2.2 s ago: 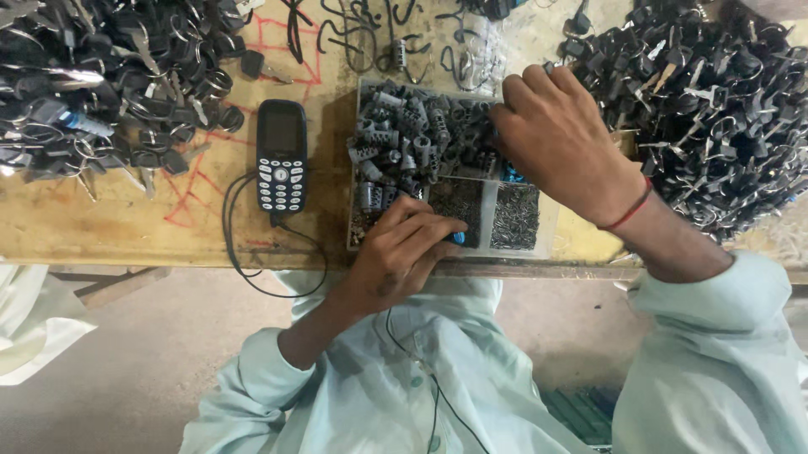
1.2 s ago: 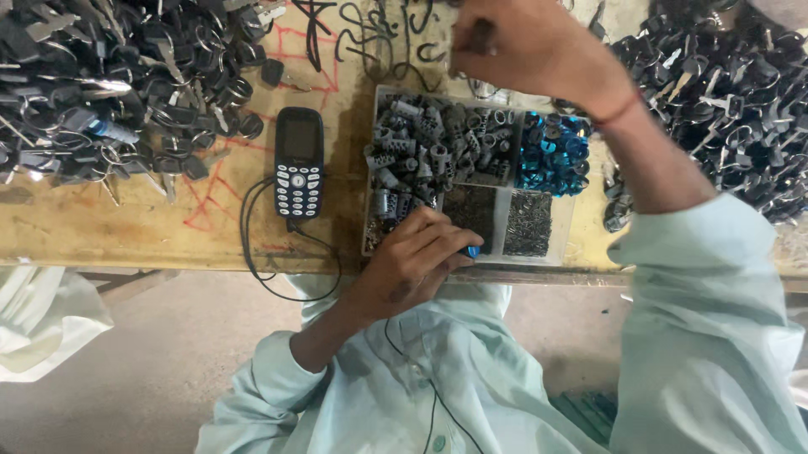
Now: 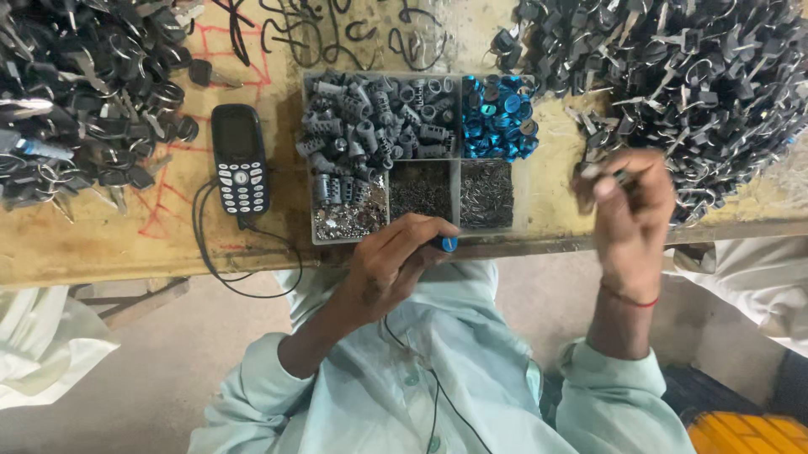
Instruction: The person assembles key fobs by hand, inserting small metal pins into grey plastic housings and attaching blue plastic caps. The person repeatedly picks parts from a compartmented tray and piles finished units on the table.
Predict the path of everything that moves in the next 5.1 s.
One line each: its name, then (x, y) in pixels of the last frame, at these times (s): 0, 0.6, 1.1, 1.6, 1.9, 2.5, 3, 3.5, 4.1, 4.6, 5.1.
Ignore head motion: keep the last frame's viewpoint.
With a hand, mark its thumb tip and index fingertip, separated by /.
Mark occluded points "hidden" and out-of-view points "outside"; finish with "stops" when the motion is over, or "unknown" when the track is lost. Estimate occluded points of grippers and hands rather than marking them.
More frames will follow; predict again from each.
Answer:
grey lock cylinder with blue cap: (446, 243) (455, 274) hidden hidden hidden hidden hidden hidden hidden hidden hidden
black-headed key: (606, 180) (473, 278) hidden hidden hidden hidden hidden hidden hidden hidden hidden
left hand: (438, 251)/(449, 228) (445, 285)/(437, 252) (364, 233)/(358, 217) (366, 229)/(356, 228) (366, 235)/(365, 221) (363, 228)/(366, 213) (403, 232)/(384, 220) (420, 243)/(428, 223) (377, 234)/(382, 227) (358, 234)/(361, 228) (371, 237)/(374, 233)
right hand: (590, 183)/(593, 183) (483, 298)/(444, 228) (451, 230)/(435, 205) (431, 219)/(438, 209) (433, 221)/(437, 212) (435, 215)/(438, 203) (441, 231)/(434, 233) (443, 234)/(444, 227) (421, 248)/(400, 232) (438, 223)/(431, 202) (491, 213)/(500, 203)

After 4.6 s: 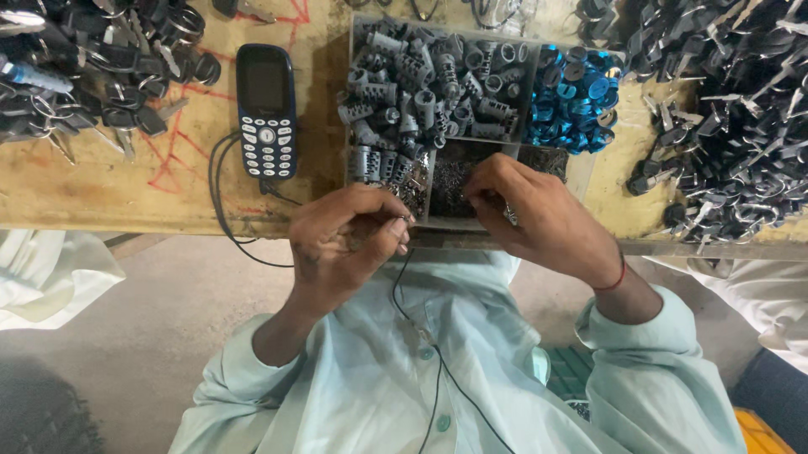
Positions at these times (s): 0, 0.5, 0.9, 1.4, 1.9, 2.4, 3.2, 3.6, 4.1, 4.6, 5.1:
grey cylinder housing: hidden hidden hidden hidden hidden hidden (488, 232) (480, 231) (457, 230) (471, 225) (482, 250)
blue cap: hidden hidden hidden hidden hidden hidden hidden hidden hidden (555, 205) (484, 257)
left hand: (394, 218)/(399, 211) (409, 222)/(412, 218) (416, 230)/(419, 222) (473, 243)/(474, 235) (475, 255)/(476, 242) (457, 233)/(461, 229) (468, 243)/(463, 239) (468, 241)/(459, 234) (466, 231)/(470, 213) (473, 238)/(483, 228) (468, 257)/(495, 239)
right hand: (480, 211)/(477, 189) (539, 207)/(551, 198) (534, 212)/(540, 201) (493, 257)/(500, 243) (485, 260)/(502, 244) (518, 175)/(521, 159) (499, 230)/(490, 210) (521, 253)/(490, 223) (558, 171)/(563, 152) (569, 208)/(564, 182) (498, 257)/(498, 223)

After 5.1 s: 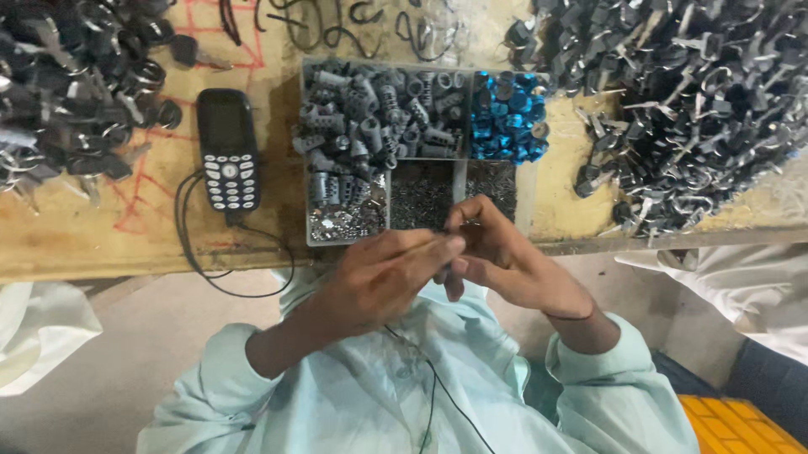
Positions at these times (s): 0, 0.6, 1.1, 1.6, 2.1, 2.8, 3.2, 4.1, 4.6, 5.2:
grey cylinder housing: (441, 259) (432, 238) (437, 253) (446, 263) (597, 176) (560, 150) stops
blue cap: (448, 267) (445, 243) (446, 256) (452, 264) (495, 222) (559, 159) stops
black-headed key: hidden (621, 151) (473, 254) (471, 266) (505, 238) (551, 200) stops
left hand: (431, 268)/(452, 247) (443, 244)/(451, 227) (440, 257)/(451, 235) (441, 266)/(449, 248) (411, 245)/(414, 220) (370, 235)/(360, 228) (386, 232)/(385, 211) (437, 248)/(442, 230) (433, 260)/(440, 230) (430, 252)/(432, 242)
right hand: (460, 266)/(457, 234) (624, 139)/(624, 137) (487, 258)/(488, 231) (483, 276)/(461, 227) (565, 197)/(607, 138) (425, 218)/(432, 205) (438, 231)/(440, 221) (456, 245)/(452, 242) (453, 259)/(457, 245) (495, 217)/(502, 207)

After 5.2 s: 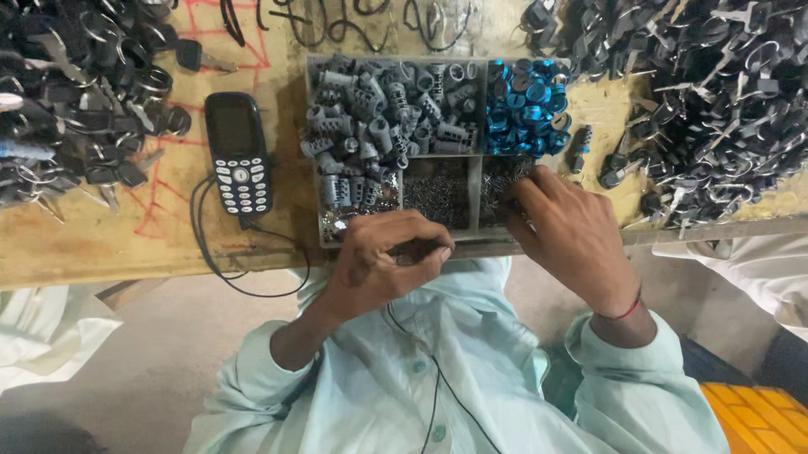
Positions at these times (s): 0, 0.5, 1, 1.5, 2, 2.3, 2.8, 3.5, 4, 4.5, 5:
grey cylinder housing: hidden hidden hidden hidden hidden hidden (461, 254) (449, 255) (448, 265) (447, 259) (457, 245)
left hand: (444, 252)/(446, 242) (447, 250)/(450, 236) (449, 261)/(452, 242) (445, 264)/(450, 248) (432, 279)/(438, 270) (437, 267)/(443, 260) (439, 274)/(432, 266) (437, 274)/(423, 273) (437, 282)/(426, 278) (441, 273)/(424, 273) (438, 262)/(446, 237)
right hand: (512, 213)/(519, 202) (465, 247)/(476, 236) (468, 260)/(476, 252) (467, 257)/(474, 251) (454, 260)/(455, 236) (462, 139)/(459, 114) (452, 263)/(464, 232) (478, 266)/(448, 247) (472, 262)/(449, 253) (471, 257)/(451, 251) (481, 246)/(480, 221)

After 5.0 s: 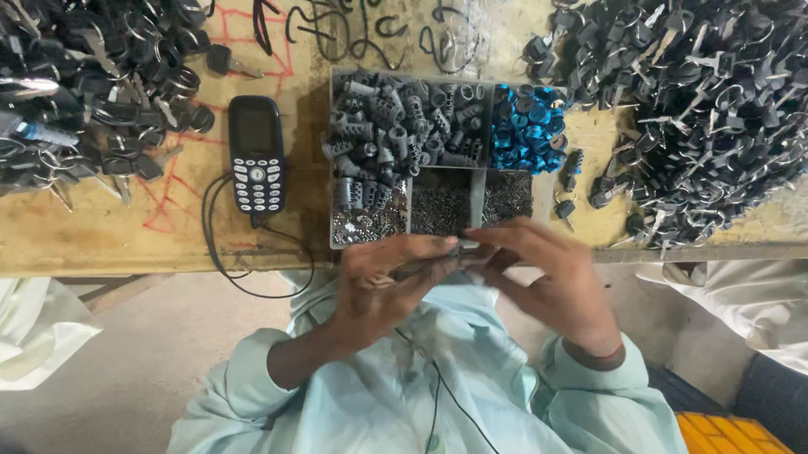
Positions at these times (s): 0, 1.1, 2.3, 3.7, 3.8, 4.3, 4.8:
grey cylinder housing: (462, 250) (473, 244) (477, 263) hidden hidden hidden hidden
blue cap: hidden (486, 241) (488, 265) hidden hidden hidden hidden
left hand: (445, 264)/(453, 241) (463, 266)/(461, 264) (477, 274)/(489, 250) (429, 272)/(426, 270) (403, 245)/(393, 237) (388, 247)/(384, 239) (414, 235)/(429, 224)
right hand: (483, 253)/(484, 228) (498, 246)/(487, 232) (493, 272)/(499, 225) (528, 188)/(586, 110) (502, 198)/(529, 143) (452, 224)/(469, 216) (485, 376)/(482, 351)

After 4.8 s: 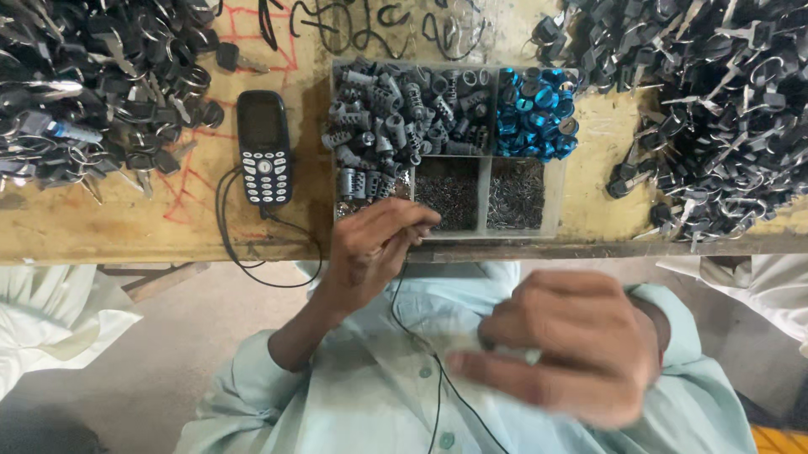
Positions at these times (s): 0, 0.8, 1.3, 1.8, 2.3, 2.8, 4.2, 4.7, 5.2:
left hand: (417, 225)/(431, 213) (421, 223)/(431, 209) (422, 222)/(430, 209) (421, 227)/(430, 214) (418, 233)/(425, 222) (421, 230)/(422, 218) (451, 243)/(456, 236) (456, 247)/(458, 239) (459, 247)/(460, 238)
right hand: (476, 365)/(471, 338) (548, 405)/(489, 412) (548, 415)/(497, 400) unknown

